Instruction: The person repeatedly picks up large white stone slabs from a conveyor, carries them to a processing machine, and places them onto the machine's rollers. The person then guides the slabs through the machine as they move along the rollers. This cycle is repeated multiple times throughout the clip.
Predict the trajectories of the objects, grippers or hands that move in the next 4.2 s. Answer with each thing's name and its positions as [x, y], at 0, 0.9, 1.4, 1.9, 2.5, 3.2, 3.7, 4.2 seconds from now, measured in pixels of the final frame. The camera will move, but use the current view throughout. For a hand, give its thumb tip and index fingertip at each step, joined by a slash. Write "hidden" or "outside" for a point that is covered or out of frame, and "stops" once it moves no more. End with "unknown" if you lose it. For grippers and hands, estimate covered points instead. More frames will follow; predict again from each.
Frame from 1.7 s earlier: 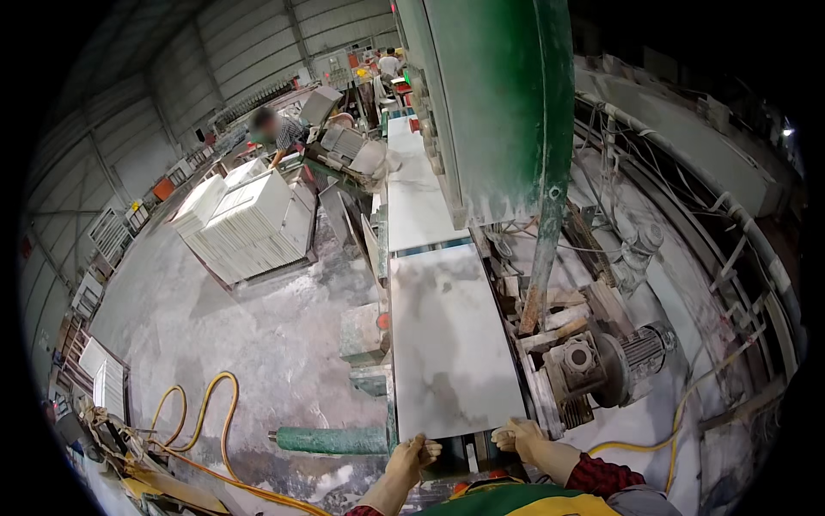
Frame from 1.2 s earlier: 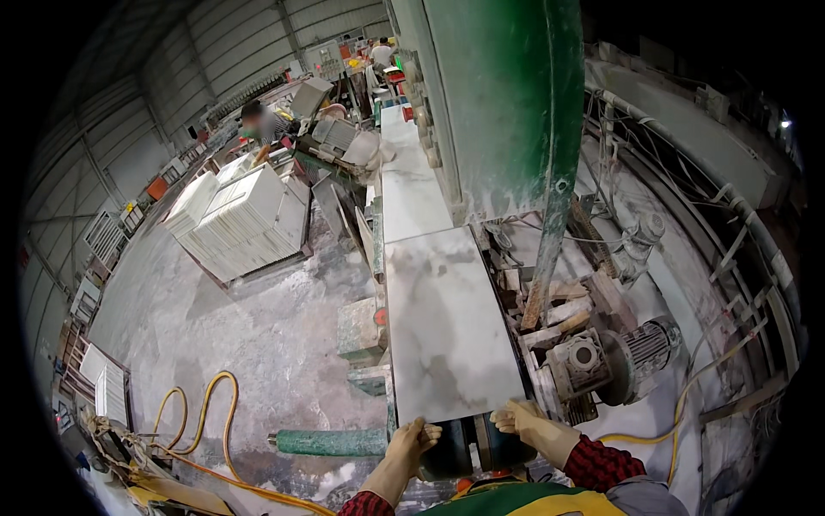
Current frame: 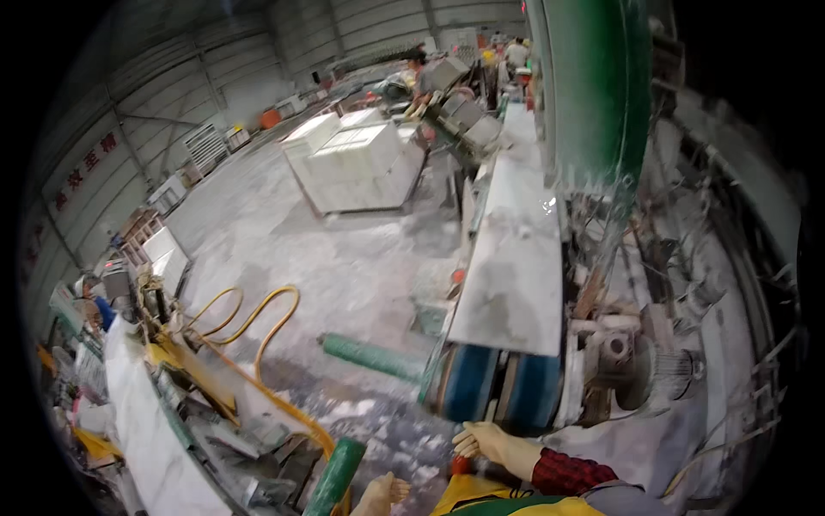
white marble slab with tan vein: [168, 490] [168, 490] [168, 490] outside outside outside outside outside
left hand: [393, 474]/[406, 483] outside outside unknown
right hand: [465, 423]/[455, 442] outside outside outside outside outside outside outside

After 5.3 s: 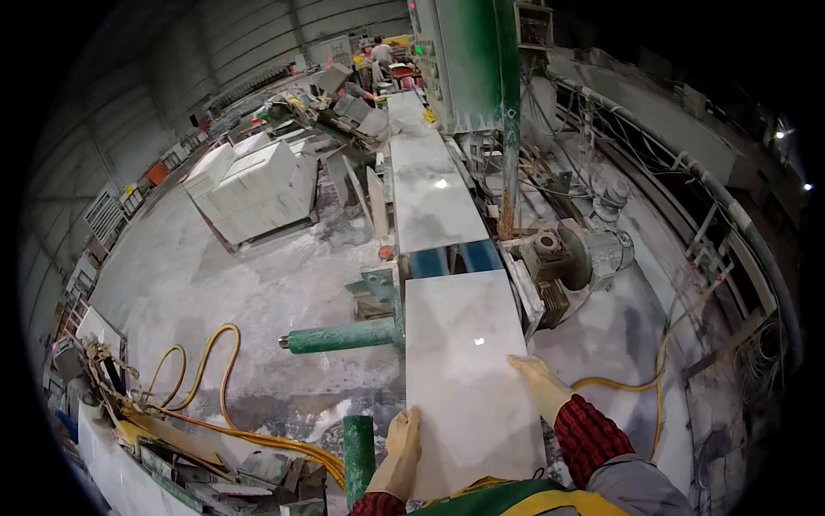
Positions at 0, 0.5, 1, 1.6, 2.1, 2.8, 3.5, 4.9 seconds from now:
white marble slab with tan vein: [468, 377] [465, 340] [468, 322] [469, 312] [465, 299] stops
left hand: [417, 415]/[408, 410] [423, 394]/[412, 390] [417, 363]/[410, 368] [421, 355]/[412, 361] [419, 350]/[407, 355] [415, 346]/[400, 353] [419, 340]/[413, 347] [410, 392]/[419, 393]
right hand: [508, 365]/[512, 357] [530, 403]/[518, 380] [522, 382]/[518, 360] [518, 351]/[513, 344] [536, 363]/[515, 333] [520, 351]/[510, 334] [537, 357]/[520, 333] [474, 382]/[454, 369]

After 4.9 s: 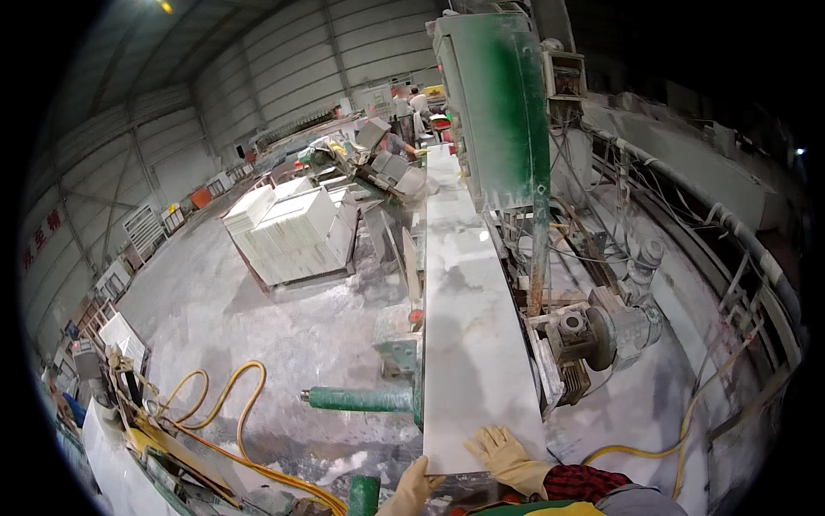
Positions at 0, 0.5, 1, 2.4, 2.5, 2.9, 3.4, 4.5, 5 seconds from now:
white marble slab with tan vein: [480, 379] [475, 376] [467, 368] [461, 361] [459, 361] [459, 357] [461, 353] [459, 356] [452, 349]
left hand: [422, 458]/[431, 459] outside outside outside outside outside outside outside outside
right hand: [485, 456]/[468, 442] [489, 450]/[470, 435] [496, 443]/[479, 427] [497, 437]/[481, 420] [498, 438]/[481, 421] [500, 443]/[485, 424] [501, 443]/[486, 421] [503, 433]/[496, 415] [454, 414]/[446, 399]

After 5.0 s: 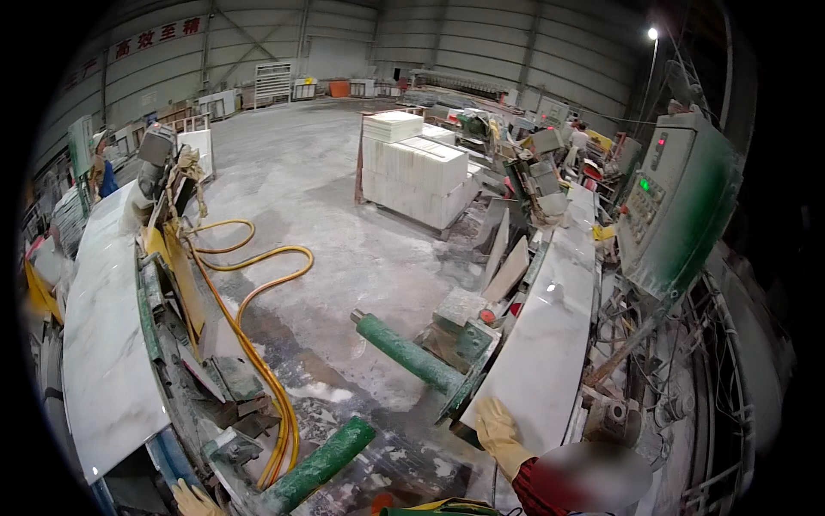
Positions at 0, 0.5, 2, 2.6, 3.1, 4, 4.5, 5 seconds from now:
left hand: [193, 487]/[180, 481] [196, 490]/[183, 484] [213, 498]/[200, 485] outside/[120, 504] outside/[122, 506] outside/[124, 513] [130, 513]/[113, 496] [130, 513]/[113, 497]
right hand: [480, 420]/[482, 404] [494, 433]/[492, 417] outside outside outside/[198, 502] [189, 489]/[186, 471] stops

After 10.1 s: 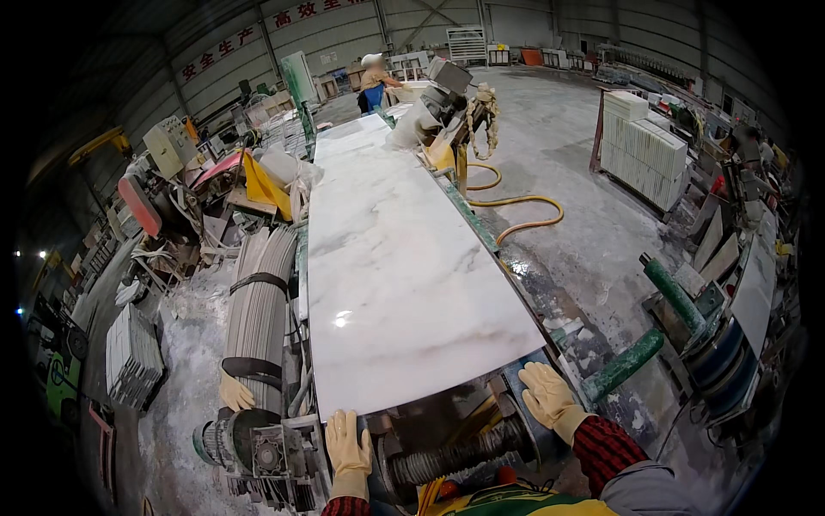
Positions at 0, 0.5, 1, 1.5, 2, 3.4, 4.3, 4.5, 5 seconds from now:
right hand: [527, 394]/[525, 375] [529, 395]/[529, 381] [530, 397]/[529, 381] [532, 399]/[531, 385] [533, 400]/[534, 391] [539, 364]/[538, 346] [536, 367]/[537, 349] stops

